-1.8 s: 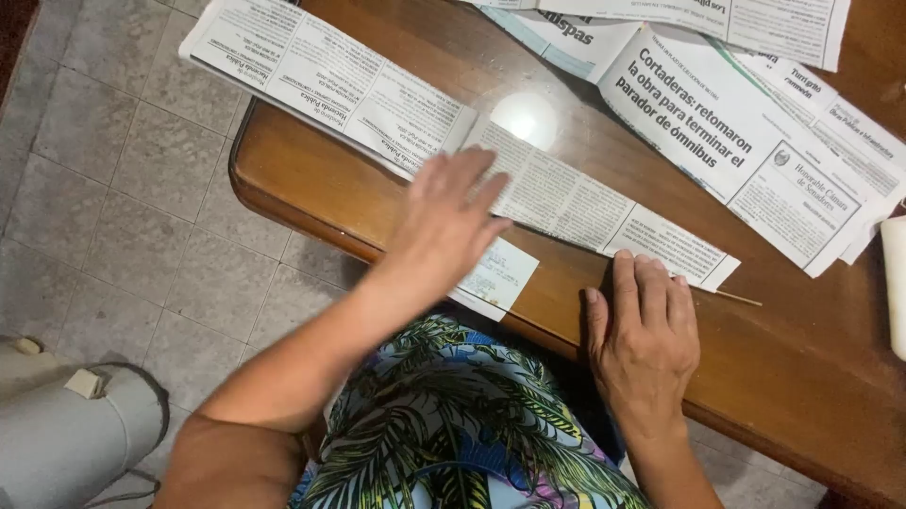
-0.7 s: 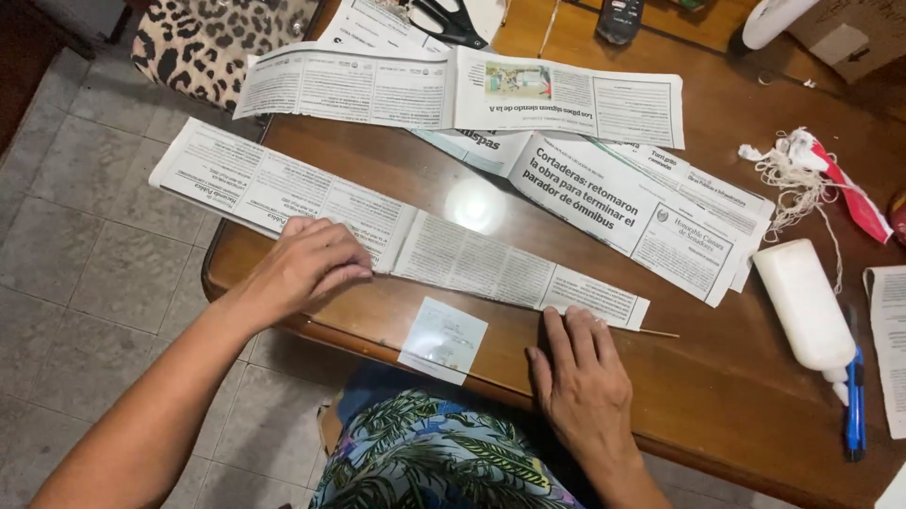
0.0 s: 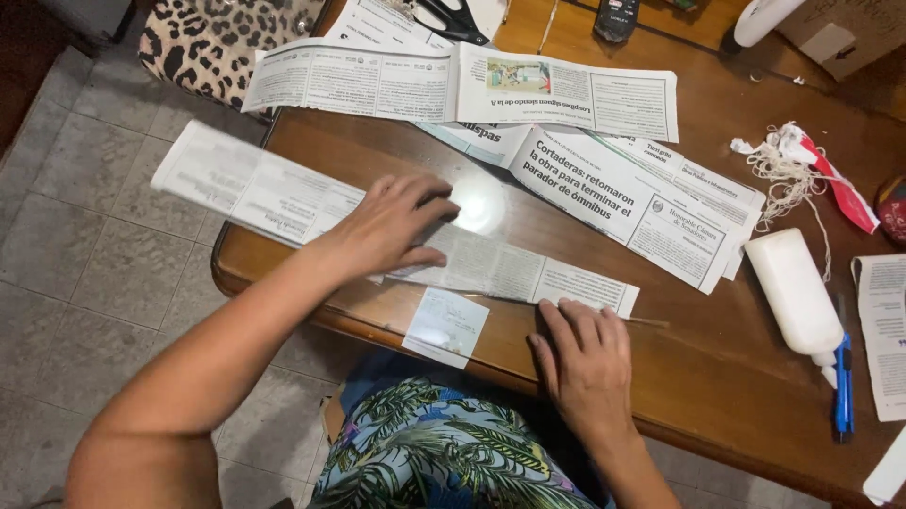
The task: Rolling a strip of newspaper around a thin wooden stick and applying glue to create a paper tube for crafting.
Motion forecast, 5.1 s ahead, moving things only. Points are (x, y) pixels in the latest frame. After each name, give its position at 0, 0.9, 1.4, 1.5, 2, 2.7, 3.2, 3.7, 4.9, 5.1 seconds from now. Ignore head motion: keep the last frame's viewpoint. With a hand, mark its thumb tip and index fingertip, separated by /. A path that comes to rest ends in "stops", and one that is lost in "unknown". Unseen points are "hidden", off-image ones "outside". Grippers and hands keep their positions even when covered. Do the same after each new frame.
long newspaper strip: (396, 240) (391, 247) (326, 146) (311, 142) (325, 197) (345, 229) (357, 218) (362, 218) (353, 215) (358, 220)
thin wooden stick: (566, 308) (544, 377) (682, 316) (686, 317) (675, 203) (577, 242) (526, 262) (511, 259) stops
left hand: (443, 263)/(456, 208) (429, 245)/(402, 233) (291, 129)/(297, 147) (280, 129)/(291, 116) (302, 219)/(301, 216) (313, 247)/(255, 248) (340, 214)/(328, 193) (327, 183)/(263, 137) (286, 152)/(249, 128) (328, 180)/(329, 159)
right hand: (534, 337)/(545, 303) (577, 397)/(567, 374) (681, 393)/(683, 371) (666, 395)/(652, 387) (545, 343)/(596, 345) (543, 327)/(575, 336) (547, 329)/(573, 347) stops

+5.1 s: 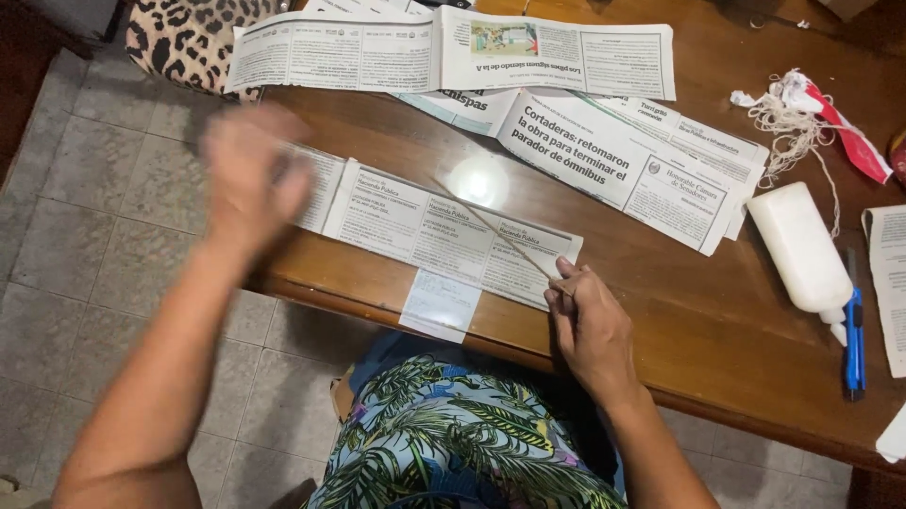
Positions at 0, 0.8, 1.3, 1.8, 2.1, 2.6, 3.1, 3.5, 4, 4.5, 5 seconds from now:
long newspaper strip: (338, 197) (347, 208) (368, 208) (361, 208) (350, 206) stops
thin wooden stick: (498, 233) (509, 273) (502, 262) (503, 264) (515, 268) (519, 268) (521, 286) (502, 285) (507, 282) (519, 281) (527, 283)
left hand: (307, 158)/(305, 135) (497, 297)/(510, 286) (503, 286)/(511, 275) (522, 283)/(514, 274) (520, 279)/(518, 269) (518, 277)/(516, 267) (510, 282)/(509, 278) (506, 285)/(510, 278) (492, 278)/(512, 270) (502, 283)/(521, 281) (502, 293)/(518, 280)
right hand: (543, 294)/(564, 315) (586, 300)/(572, 290) (582, 284)/(575, 282) (556, 313)/(571, 282) (551, 304)/(561, 278) (546, 294)/(557, 279) (559, 293)/(561, 286) stops

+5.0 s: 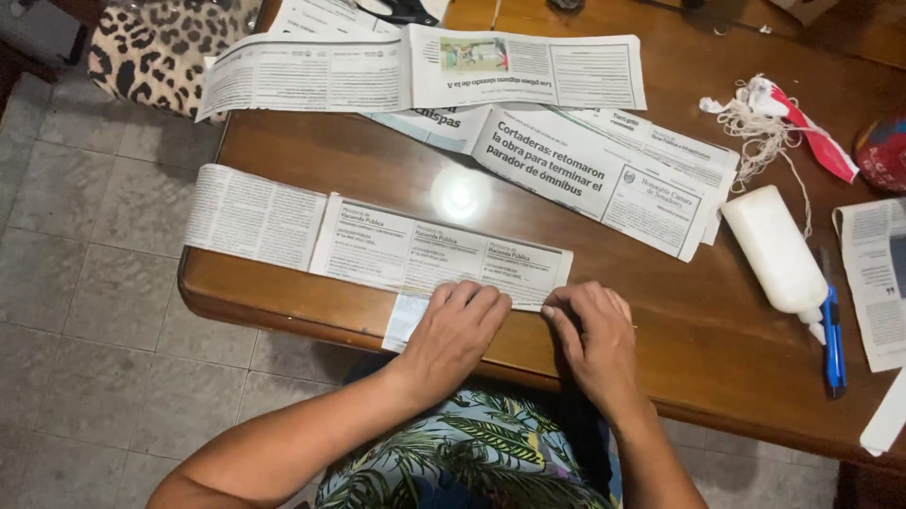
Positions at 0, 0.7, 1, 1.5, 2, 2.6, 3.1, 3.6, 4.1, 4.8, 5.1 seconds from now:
thin wooden stick: (512, 305) (525, 312) (527, 311) (528, 314) (529, 309) (512, 307) (520, 307) (492, 305) (478, 302) (484, 303) (503, 304)
left hand: (488, 316)/(504, 303) (472, 314)/(500, 307) (487, 311)/(503, 304) (493, 308)/(505, 303) (493, 317)/(501, 312) (484, 311)/(488, 302) (484, 336)/(503, 302) (485, 326)/(505, 300) (485, 322)/(506, 299) (486, 320)/(498, 303) (481, 311)/(500, 300)
right hand: (546, 309)/(549, 305) (533, 314)/(536, 304) (530, 311)/(538, 312) (524, 310)/(534, 314) (520, 302)/(538, 314) (515, 295)/(540, 309) (628, 324)/(627, 321) (602, 317)/(600, 317) (592, 317)/(589, 315) (512, 315)/(519, 308) (514, 305)/(524, 304)

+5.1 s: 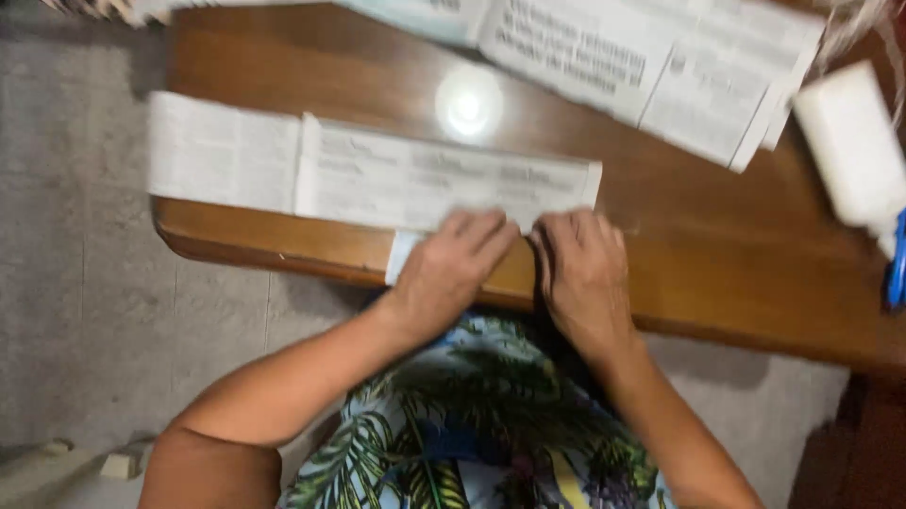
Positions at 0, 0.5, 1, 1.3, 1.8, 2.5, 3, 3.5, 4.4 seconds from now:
thin wooden stick: (517, 232) (499, 232) (496, 229) (491, 229) (487, 226) (491, 222) (491, 217) (490, 214) (488, 205)
left hand: (491, 241)/(513, 227) (500, 250)/(517, 234) (489, 254)/(506, 234) (484, 251)/(503, 230) (477, 252)/(503, 223) (442, 223)/(427, 161) (411, 204)/(387, 141) (381, 191)/(331, 129) (340, 179)/(298, 121)
right hand: (530, 232)/(541, 230) (533, 229)/(544, 231) (531, 224)/(541, 229) (527, 220)/(542, 231) (507, 238)/(519, 233) (505, 244)/(512, 217) (518, 242)/(503, 213) (513, 243)/(504, 210) (502, 246)/(495, 201)

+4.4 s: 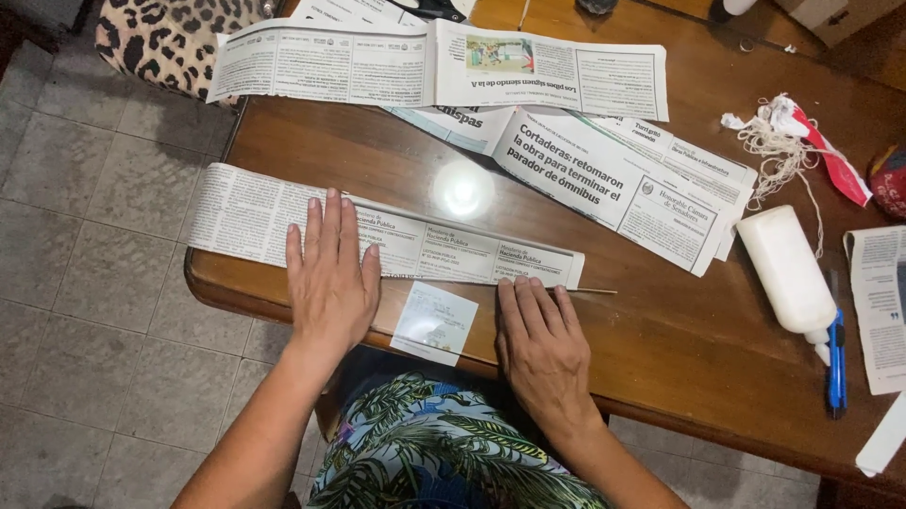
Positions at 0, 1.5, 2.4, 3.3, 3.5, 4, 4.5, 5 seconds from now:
long newspaper strip: (337, 229) (336, 229) (337, 227) (337, 222) (337, 225) (305, 301) (301, 300) (215, 221)
thin wooden stick: (495, 284) (492, 275) (491, 270) (491, 263) (490, 262) (473, 311) (472, 323) (421, 301)
left hand: (373, 249)/(347, 200) (342, 237)/(316, 190) (320, 230)/(292, 184) (327, 231)/(292, 179) (327, 240)/(297, 192) (394, 356)/(393, 323) (368, 337)/(380, 327) (317, 262)/(308, 244)
right hand: (504, 321)/(503, 282) (490, 307)/(493, 266) (483, 299)/(485, 267) (476, 302)/(475, 256) (475, 301)/(473, 257) (441, 367)/(455, 311) (456, 344)/(451, 320) (424, 316)/(417, 303)

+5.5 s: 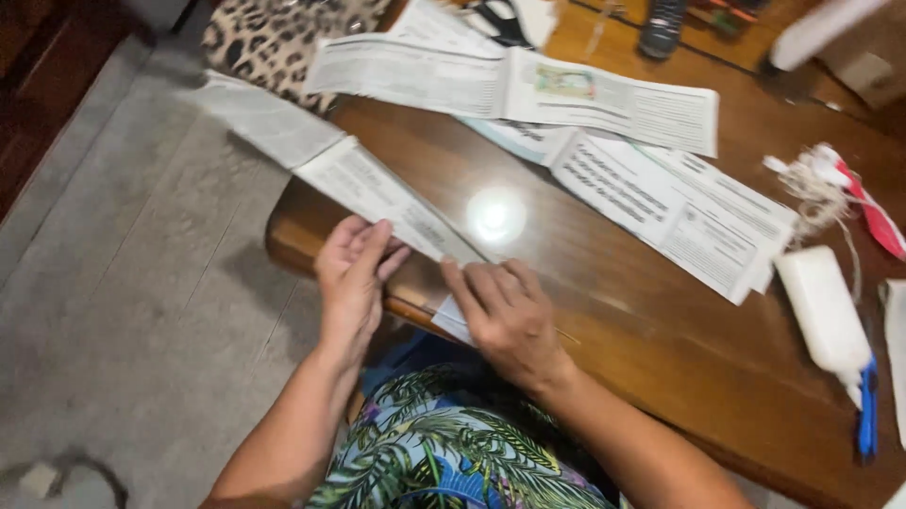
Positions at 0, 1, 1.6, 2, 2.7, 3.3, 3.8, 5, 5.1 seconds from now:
long newspaper strip: (323, 156) (348, 153) (378, 181) (386, 180) (391, 193) (399, 192) (411, 198) (437, 267) (441, 271)
thin wooden stick: (484, 276) (515, 268) (570, 272) (579, 283) (575, 278) (581, 290) (611, 288) (589, 336) (594, 339)
left hand: (384, 225)/(378, 217) (407, 226)/(401, 227) (452, 229)/(448, 223) (462, 238)/(456, 229) (476, 257)/(466, 239) (485, 263)/(478, 257) (489, 262)/(485, 265) (477, 304)/(462, 301) (469, 299)/(469, 299)
right hand: (460, 277)/(450, 268) (619, 305)/(598, 337) (696, 297)/(700, 282) (714, 306)/(707, 299) (694, 306)/(711, 288) (699, 310)/(699, 328) (718, 316)/(748, 309) (717, 351)/(711, 360) (724, 353)/(714, 366)

